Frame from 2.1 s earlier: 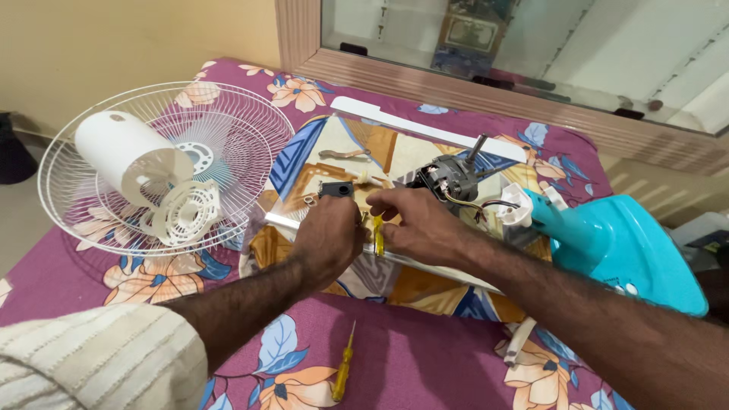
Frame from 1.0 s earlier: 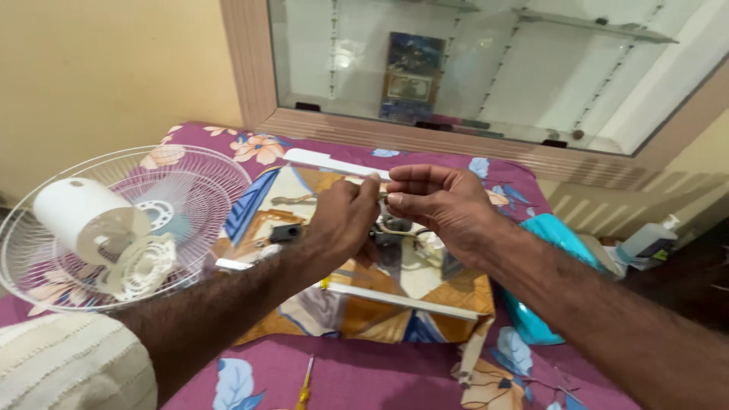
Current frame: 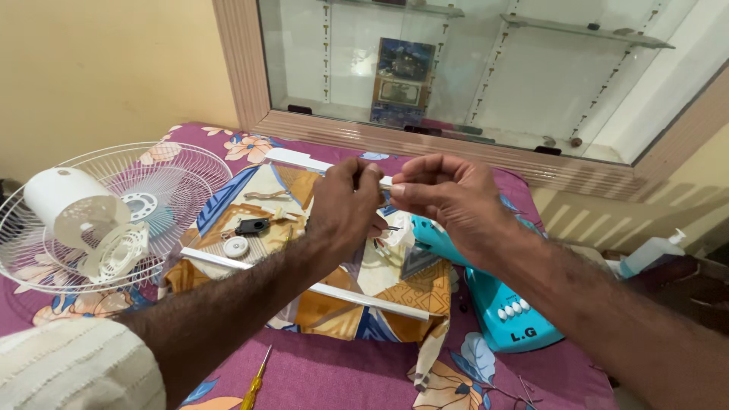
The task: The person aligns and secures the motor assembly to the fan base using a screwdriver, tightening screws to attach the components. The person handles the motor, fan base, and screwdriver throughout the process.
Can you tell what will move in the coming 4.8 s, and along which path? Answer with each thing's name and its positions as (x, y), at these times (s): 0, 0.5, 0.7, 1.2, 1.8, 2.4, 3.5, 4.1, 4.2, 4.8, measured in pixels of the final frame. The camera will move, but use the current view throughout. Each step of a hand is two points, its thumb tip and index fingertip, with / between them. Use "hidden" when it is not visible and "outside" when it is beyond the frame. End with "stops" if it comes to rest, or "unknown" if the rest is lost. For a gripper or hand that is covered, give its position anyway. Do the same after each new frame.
small metal screw: (386, 187) (392, 179) (385, 188) (384, 193) hidden hidden (424, 231) stops
left hand: (377, 165)/(380, 175) (389, 170)/(387, 183) (376, 181)/(380, 206) (378, 171)/(381, 196) (346, 193)/(350, 216) (347, 241)/(358, 248) (396, 235)/(393, 240) (396, 234)/(394, 235) (393, 229)/(393, 221) (393, 229)/(399, 224)
right hand: (402, 188)/(406, 175) (403, 180)/(408, 168) (395, 192)/(399, 178) (394, 194)/(399, 181) (376, 234)/(377, 230) (404, 247)/(405, 238) (427, 229)/(424, 220) (434, 243)/(427, 227) (432, 237)/(429, 218) (430, 256)/(436, 218)

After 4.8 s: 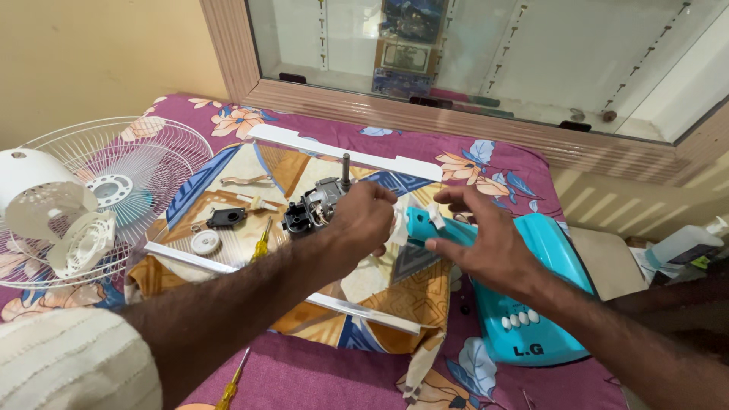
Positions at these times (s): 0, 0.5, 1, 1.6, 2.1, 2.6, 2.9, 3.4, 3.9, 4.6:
turquoise fan base: (519, 285) (519, 285) (519, 285) (534, 271) (528, 265) (533, 266) (531, 267) stops
left hand: (386, 211)/(394, 204) (424, 239)/(410, 247) (431, 255)/(415, 259) (419, 236)/(410, 214) (398, 245)/(421, 211) (411, 245)/(440, 216) (406, 251)/(435, 221) (407, 252)/(437, 221) (412, 253)/(438, 221) (401, 260)/(430, 227)
right hand: (427, 245)/(436, 199) (421, 261)/(415, 229) (416, 275)/(405, 253) (437, 235)/(430, 246) (431, 262)/(422, 266) (418, 253)/(414, 249) (418, 253)/(414, 253) (421, 249)/(417, 246) (414, 252)/(410, 249) (412, 258)/(403, 256)

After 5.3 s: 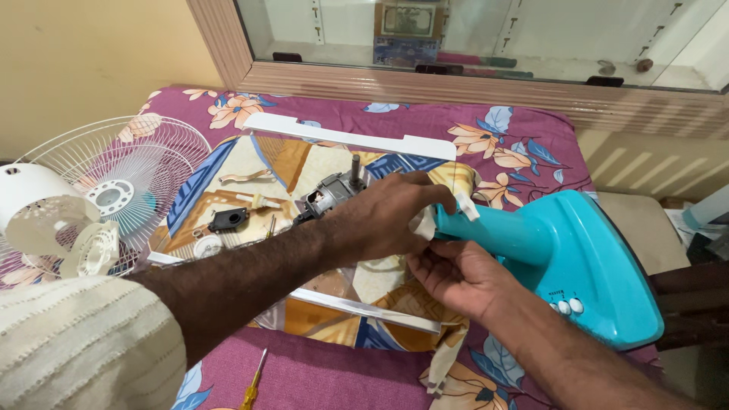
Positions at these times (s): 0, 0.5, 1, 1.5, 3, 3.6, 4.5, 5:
turquoise fan base: (560, 253) (549, 251) (558, 250) (562, 225) (531, 205) stops
grey fan motor with wired white bracket: (331, 196) (329, 192) (327, 189) (329, 220) (343, 213) stops
left hand: (419, 242)/(452, 208) (411, 248)/(445, 204) (429, 224)/(433, 190) (442, 202)/(428, 220) (418, 204)/(423, 224) (422, 204)/(425, 225) (429, 201)/(425, 224) (430, 201)/(426, 224)
right hand: (432, 240)/(425, 236) (426, 237)/(423, 229) (455, 244)/(450, 239) (477, 243)/(469, 244) (441, 220)/(433, 202) (445, 223)/(442, 208) (446, 220)/(444, 203) (444, 233)/(455, 230)

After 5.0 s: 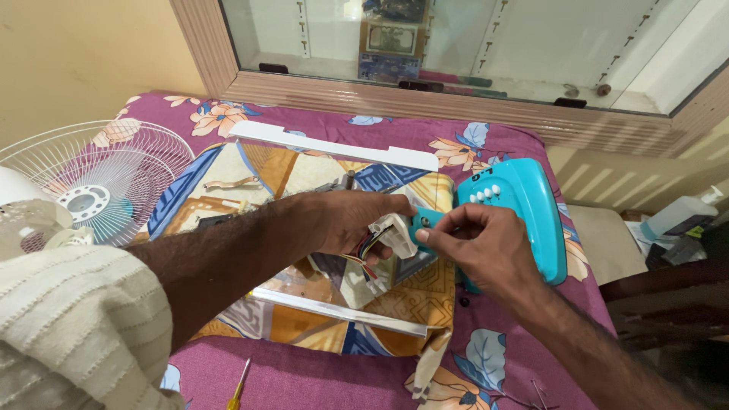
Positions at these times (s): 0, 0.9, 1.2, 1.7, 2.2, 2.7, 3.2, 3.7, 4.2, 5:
turquoise fan base: (509, 211) (510, 211) (511, 209) (513, 209) (500, 224) (535, 262) (541, 311) (539, 280) (537, 268) (540, 275)
grey fan motor with wired white bracket: (333, 219) (333, 219) (333, 217) (332, 218) (327, 219) (325, 220) (318, 199) (316, 203) (318, 204) (321, 212)
left hand: (413, 209)/(409, 232) (413, 211)/(411, 233) (414, 211)/(411, 233) (413, 211)/(410, 232) (423, 222)/(407, 238) (431, 246)/(434, 202) (417, 227)/(448, 216) (397, 253)/(433, 190) (383, 265)/(418, 215) (297, 263)/(290, 245)
right hand: (427, 240)/(437, 238) (451, 236)/(426, 217) (460, 239)/(445, 238) (462, 238)/(441, 227) (448, 265)/(424, 203) (443, 262)/(451, 216) (466, 293)/(465, 263) (463, 269)/(447, 209) (467, 274)/(444, 209) (448, 264)/(433, 220)

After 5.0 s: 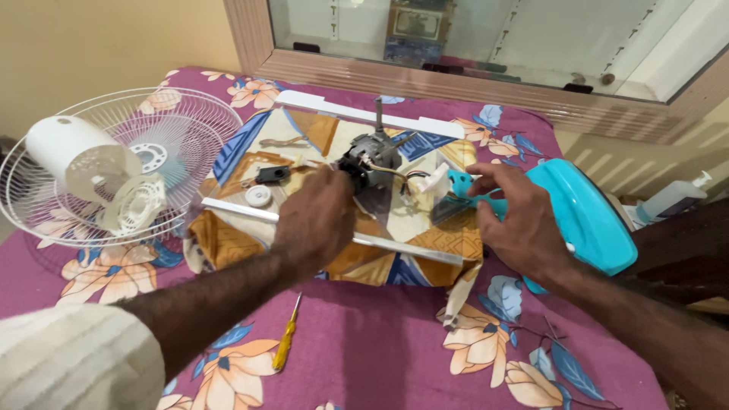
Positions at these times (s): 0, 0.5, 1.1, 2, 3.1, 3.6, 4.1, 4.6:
yellow-handled screwdriver: (287, 336) (287, 336) (296, 347) (454, 197) (512, 161) (507, 157) (508, 155) (506, 150)
left hand: (349, 207)/(343, 191) (324, 214)/(304, 228) (320, 334)/(306, 307) (443, 200)/(426, 210) (440, 176)/(441, 185) (447, 176)/(441, 188) stops
right hand: (481, 205)/(471, 167) (416, 238)/(399, 214) (380, 276)/(359, 259) (466, 211)/(456, 203) (502, 169)/(497, 162) (497, 165)/(494, 161) (496, 160)/(494, 161) (489, 154)/(484, 154)

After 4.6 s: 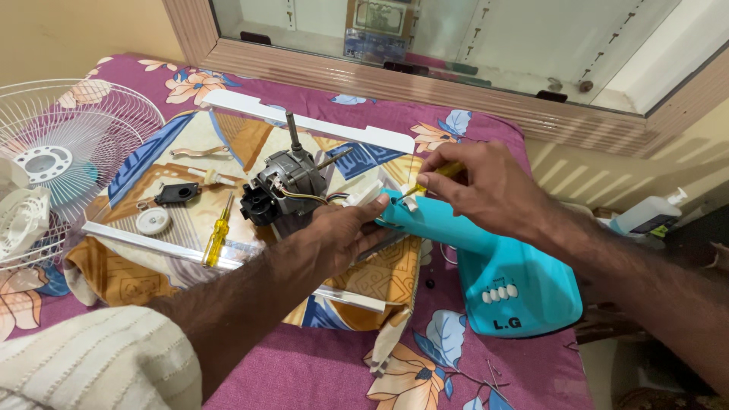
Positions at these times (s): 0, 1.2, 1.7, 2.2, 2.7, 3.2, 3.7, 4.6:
yellow-handled screwdriver: (437, 177) (424, 179) (435, 171) (434, 172) (423, 157) (429, 169) (431, 175) (419, 175)
right hand: (421, 178)/(421, 176) (430, 167)/(456, 172) (416, 181)/(435, 153) (411, 185)/(424, 158) (401, 163)/(425, 148) (422, 177)/(439, 159) (424, 187)/(431, 164) (412, 173)/(430, 174)

